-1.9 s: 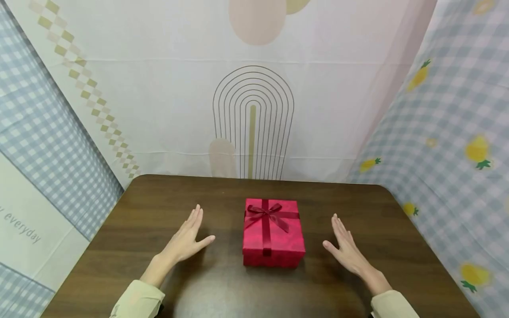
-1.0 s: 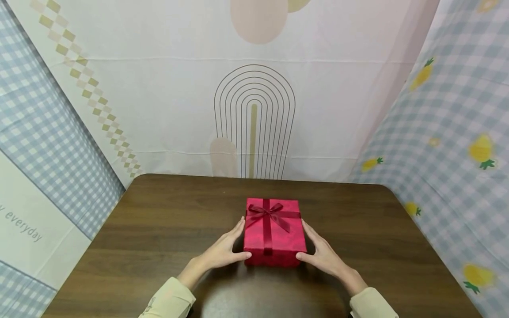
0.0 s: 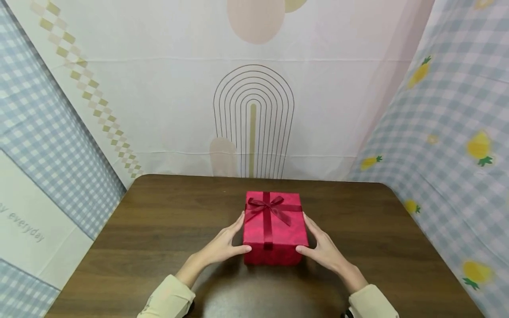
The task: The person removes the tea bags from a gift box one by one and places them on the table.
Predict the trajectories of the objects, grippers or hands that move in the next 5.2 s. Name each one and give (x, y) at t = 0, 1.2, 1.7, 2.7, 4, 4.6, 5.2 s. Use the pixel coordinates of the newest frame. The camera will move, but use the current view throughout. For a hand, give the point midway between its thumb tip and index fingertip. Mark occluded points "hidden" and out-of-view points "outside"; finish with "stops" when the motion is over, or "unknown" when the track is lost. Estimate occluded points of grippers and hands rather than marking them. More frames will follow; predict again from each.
red gift box lid with ribbon bow: (274, 219) (209, 211) (184, 222) (193, 236) stops
left hand: (250, 229) (182, 224) (156, 235) (170, 250) (198, 217) (247, 226) (254, 232)
right hand: (300, 228) (240, 220) (214, 231) (216, 244) (246, 213) (270, 214) (268, 222)

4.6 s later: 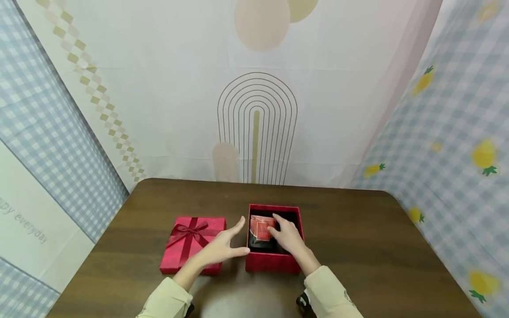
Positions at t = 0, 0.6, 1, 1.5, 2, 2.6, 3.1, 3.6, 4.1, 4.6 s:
red and black tea bag: (261, 231) (264, 232) (264, 233) (263, 232) (263, 230) (261, 230) (262, 234) (265, 225) (279, 215) (295, 211)
right hand: (272, 219) (270, 228) (269, 229) (269, 229) (269, 228) (267, 228) (261, 239) (266, 229) (282, 217) (302, 213)

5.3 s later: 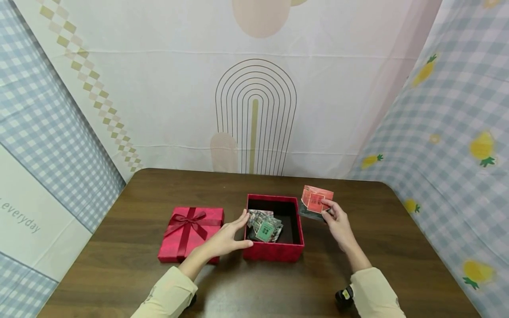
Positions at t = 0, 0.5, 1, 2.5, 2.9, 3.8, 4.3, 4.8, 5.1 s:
red and black tea bag: (316, 203) (317, 208) (312, 212) (310, 219) stops
right hand: (322, 206) (325, 208) (317, 216) (318, 217) (315, 204) (289, 202) (274, 210) (272, 225) (272, 228)

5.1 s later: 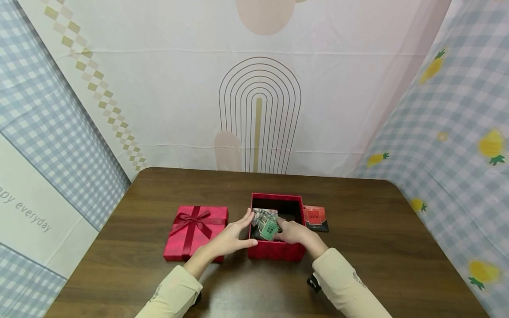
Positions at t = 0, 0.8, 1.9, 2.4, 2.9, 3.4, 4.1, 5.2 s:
green patterned tea bag: (268, 227) (265, 227) (262, 227) (267, 218) (276, 207) (301, 196) (329, 202) (342, 213)
right hand: (276, 227) (272, 227) (265, 225) (269, 218) (283, 205) (308, 198) (337, 203) (350, 211)

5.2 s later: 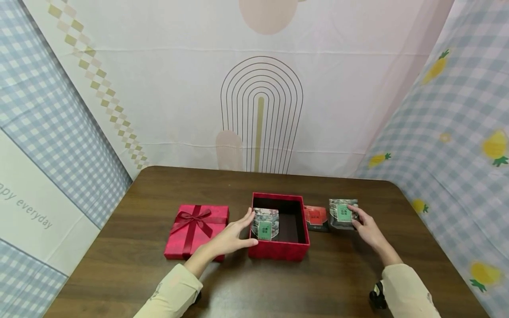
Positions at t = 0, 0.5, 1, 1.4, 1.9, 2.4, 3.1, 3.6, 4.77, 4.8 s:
right hand: (351, 211) (352, 215) (353, 220) (354, 218) (355, 219) (352, 213) (328, 206) (312, 203) (289, 207) (288, 207)

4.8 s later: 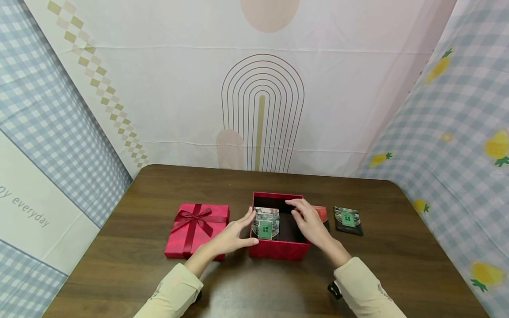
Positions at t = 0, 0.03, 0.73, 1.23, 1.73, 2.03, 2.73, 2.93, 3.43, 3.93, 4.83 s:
green patterned tea bag: (266, 223) (266, 223) (266, 223) (266, 223) (265, 224) (265, 223) (263, 217) (263, 217) (266, 212) (268, 207) (292, 197)
right hand: (290, 206) (289, 207) (281, 213) (276, 225) (273, 227) (273, 224) (266, 224) (266, 223) (270, 218) (275, 212) (302, 202)

